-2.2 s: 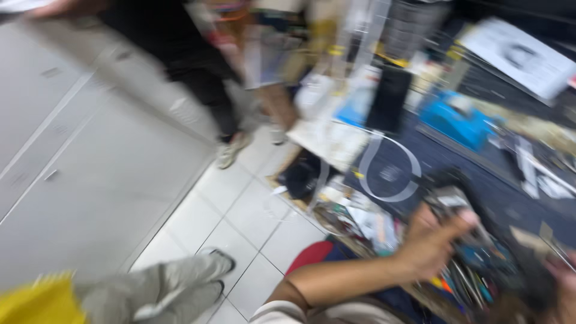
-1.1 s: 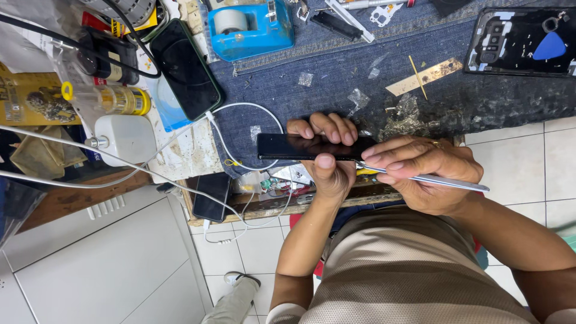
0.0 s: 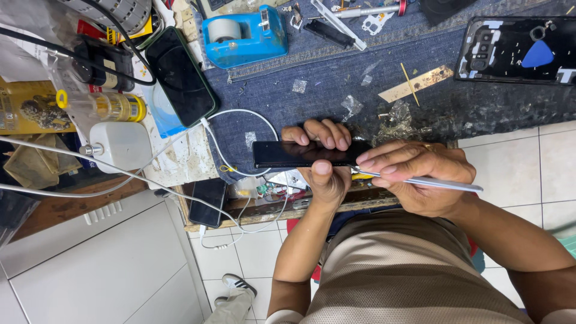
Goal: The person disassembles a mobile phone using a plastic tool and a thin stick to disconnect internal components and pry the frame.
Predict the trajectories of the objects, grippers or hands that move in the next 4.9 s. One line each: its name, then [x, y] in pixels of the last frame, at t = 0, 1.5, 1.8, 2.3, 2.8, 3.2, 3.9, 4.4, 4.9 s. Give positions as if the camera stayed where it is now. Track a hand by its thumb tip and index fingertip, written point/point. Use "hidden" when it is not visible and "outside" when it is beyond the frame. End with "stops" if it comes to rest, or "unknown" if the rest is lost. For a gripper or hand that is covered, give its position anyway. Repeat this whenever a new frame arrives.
opened phone with exposed battery: [315, 154] [323, 148] [323, 148] [324, 148] [326, 148] [327, 149] [289, 176] [295, 166] [338, 183]
silver curved tweezers: [418, 181] [414, 101] [414, 101] [415, 103] [416, 104] [418, 103] [432, 67] [423, 73] [423, 73]
left hand: [324, 164]/[304, 138] [325, 144]/[300, 124] [325, 146]/[298, 125] [327, 146]/[298, 126] [328, 147]/[301, 126] [329, 147]/[301, 127] [285, 176]/[275, 160] [286, 168]/[282, 148] [333, 198]/[337, 187]
right hand: [377, 176]/[388, 168] [391, 107]/[389, 103] [389, 109]/[387, 104] [391, 110]/[389, 105] [394, 111]/[392, 108] [398, 110]/[394, 108] [438, 94]/[449, 77] [370, 160]/[365, 132] [384, 178]/[373, 162]

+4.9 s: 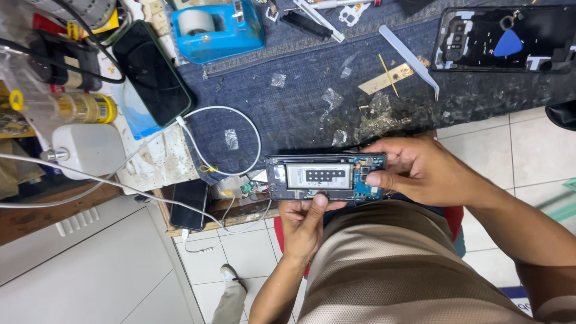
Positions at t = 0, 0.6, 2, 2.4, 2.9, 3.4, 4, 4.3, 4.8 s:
opened phone with exposed battery: [326, 177] [320, 164] stops
tiny metal phone component: hidden [369, 114] [329, 150] [327, 153] [329, 153] [328, 153] [327, 146] stops
left hand: [320, 193]/[325, 182] [318, 183]/[322, 177] [319, 175]/[325, 172] [326, 161]/[310, 147] [325, 159]/[306, 145] [325, 160]/[308, 146] [335, 165]/[315, 148] stops
right hand: [372, 172]/[361, 155] [379, 119]/[379, 109] [342, 152]/[338, 145] [342, 156]/[335, 149] [339, 156]/[336, 147] [340, 155]/[339, 148] [338, 147]/[341, 140] stops

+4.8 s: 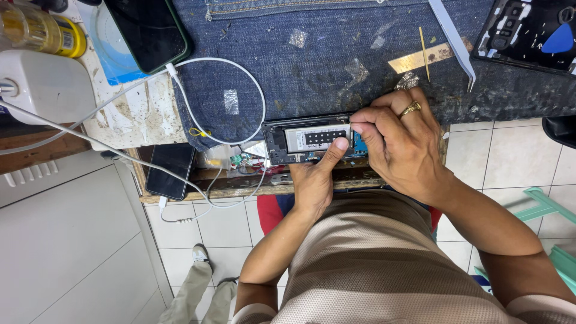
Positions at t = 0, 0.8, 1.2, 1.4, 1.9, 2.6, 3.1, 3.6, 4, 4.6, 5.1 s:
tiny metal phone component: [343, 121] [343, 122] [347, 123] [360, 125] [342, 121] [343, 119] [344, 117] [344, 119] [346, 119] [349, 120] [350, 124]
left hand: [343, 144]/[323, 123] [343, 144]/[321, 122] [343, 144]/[322, 123] [342, 145]/[319, 123] [342, 145]/[322, 123] [341, 144]/[319, 123] [343, 143]/[323, 126] [345, 143]/[334, 133] [346, 144]/[334, 134] [334, 152]/[323, 138] [325, 153]/[286, 130]
right hand: [355, 124]/[360, 117] [355, 126]/[360, 118] [357, 126]/[363, 120] [365, 126]/[371, 120] [353, 127]/[358, 119] [355, 124]/[359, 117] [364, 120]/[356, 112] [363, 125]/[359, 114] [363, 130]/[359, 116] [364, 128]/[362, 120] [362, 126]/[364, 117]

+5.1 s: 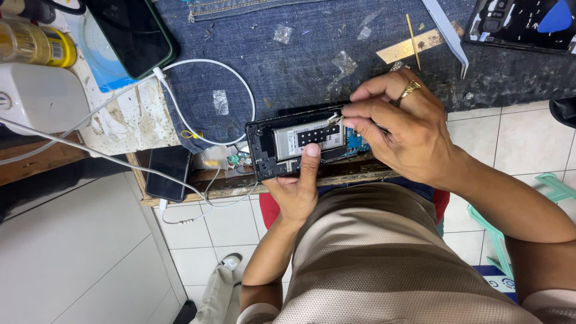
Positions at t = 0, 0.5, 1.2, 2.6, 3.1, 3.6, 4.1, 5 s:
opened phone with exposed battery: [311, 140] [314, 134] [329, 125] [343, 126] [342, 125] [345, 133] [347, 206] [334, 193]
tiny metal phone component: [335, 119] [339, 119] [340, 143] [352, 142] [370, 124] [375, 128] [358, 188] [350, 172]
left hand: [314, 150]/[275, 129] [317, 151]/[237, 148] [334, 147]/[331, 139] [342, 151]/[336, 144] [337, 141]/[248, 129] [330, 163]/[256, 129] [331, 208]/[346, 186] [342, 195]/[345, 183]
right hand: [348, 121]/[348, 111] [351, 121]/[349, 112] [345, 147]/[348, 132] [367, 142]/[371, 137] [374, 124]/[386, 120] [382, 126]/[388, 118] [367, 185]/[368, 177] [357, 174]/[361, 166]

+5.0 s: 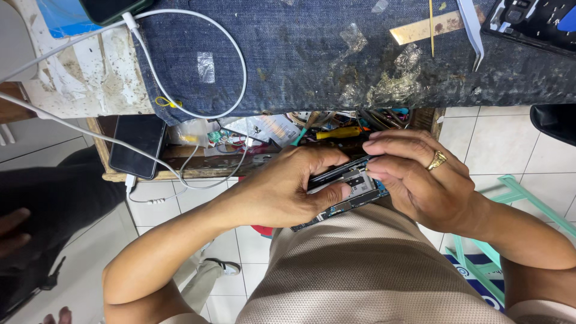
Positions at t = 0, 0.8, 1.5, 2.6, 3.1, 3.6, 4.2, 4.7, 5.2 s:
opened phone with exposed battery: [340, 191] [341, 194] [346, 189] [351, 183] [353, 182] [347, 178] [350, 180] [356, 168] [360, 170]
tiny metal phone component: [360, 168] [360, 170] [365, 162] [374, 151] [376, 147] [370, 143] [417, 81] [388, 135] [385, 148]
left hand: [350, 194]/[352, 180] [351, 169]/[348, 178] [356, 163]/[347, 179] [368, 151]/[349, 169] [367, 150]/[353, 165] [353, 144]/[359, 157] [353, 155]/[359, 155] [388, 165]/[375, 143] [385, 157]/[379, 150]
right hand: [367, 170]/[374, 163] [367, 177]/[373, 167] [380, 165]/[370, 153] [383, 155]/[382, 148] [391, 156]/[380, 140] [386, 157]/[385, 144] [428, 91]/[438, 83] [398, 140]/[408, 131] [404, 147]/[401, 140]

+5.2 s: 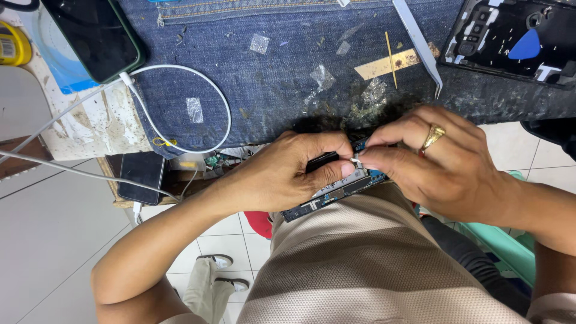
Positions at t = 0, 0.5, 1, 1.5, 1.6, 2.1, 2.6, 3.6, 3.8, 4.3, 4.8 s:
opened phone with exposed battery: [335, 182] [340, 172] [341, 175] [339, 179] [339, 179] [344, 184] [343, 187] [337, 184] [340, 182] [367, 149] [370, 147]
tiny metal phone component: [356, 161] [359, 165] [358, 158] [353, 163] [353, 163] [353, 159] [354, 159] [358, 166] [361, 169] [363, 171] [363, 175]
left hand: [354, 170]/[351, 163] [355, 170]/[353, 164] [358, 188]/[361, 136] [351, 190]/[353, 162] [350, 189]/[354, 165] [346, 171]/[345, 169] [347, 167]/[346, 171] [344, 164]/[352, 151] [356, 173]/[356, 167] [356, 178]/[356, 167] [353, 182]/[353, 170]
right hand: [374, 158]/[369, 153] [363, 165]/[374, 159] [374, 157]/[370, 155] [369, 162]/[365, 164] [368, 163]/[364, 163] [365, 163]/[362, 160] [363, 164]/[364, 158] [368, 162]/[375, 162] [366, 172]/[368, 167] [367, 176]/[372, 163] [371, 180]/[374, 169]

